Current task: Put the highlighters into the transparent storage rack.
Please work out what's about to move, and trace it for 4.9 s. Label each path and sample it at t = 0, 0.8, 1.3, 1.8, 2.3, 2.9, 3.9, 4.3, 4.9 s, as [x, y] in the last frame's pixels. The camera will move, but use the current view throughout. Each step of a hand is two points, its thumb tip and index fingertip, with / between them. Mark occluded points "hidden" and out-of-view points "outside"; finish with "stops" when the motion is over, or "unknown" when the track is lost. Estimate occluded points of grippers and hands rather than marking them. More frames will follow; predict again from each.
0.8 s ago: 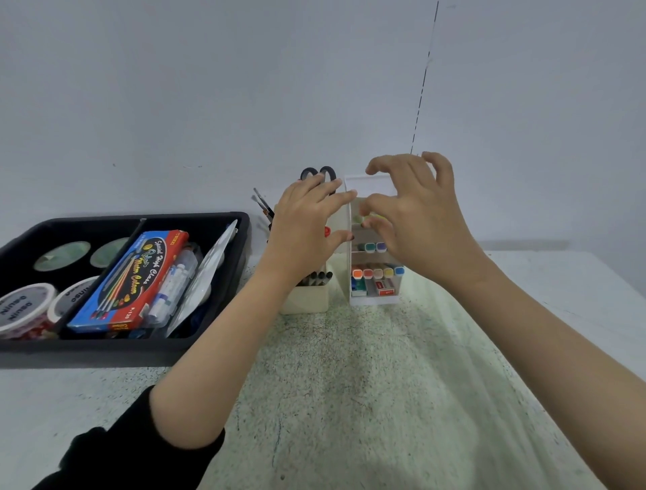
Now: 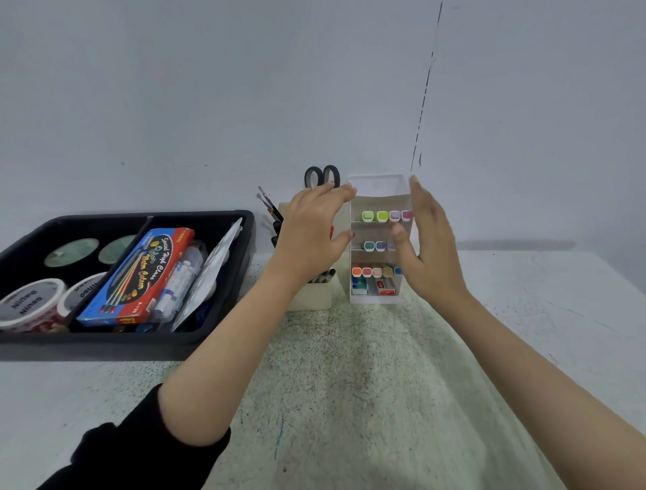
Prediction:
translucent white highlighter rack: [378, 238] [368, 239] [368, 238] [366, 238] [362, 241] stops
black tray of art supplies: [121, 284] [121, 284] [121, 284] [121, 284] [121, 284] [121, 284] [130, 284] [132, 287] [151, 285]
left hand: [348, 232]/[349, 190] [337, 230]/[339, 188] [268, 258]/[260, 233] [275, 280]/[281, 271] [270, 280]/[283, 270] [83, 391]/[105, 373] outside outside outside
right hand: [396, 219]/[409, 178] [397, 235]/[383, 218] [397, 249]/[390, 226] [392, 251]/[390, 226] [390, 254]/[386, 230] [319, 338]/[312, 328] [194, 325]/[220, 294] [203, 326]/[225, 296] [227, 326]/[247, 294]

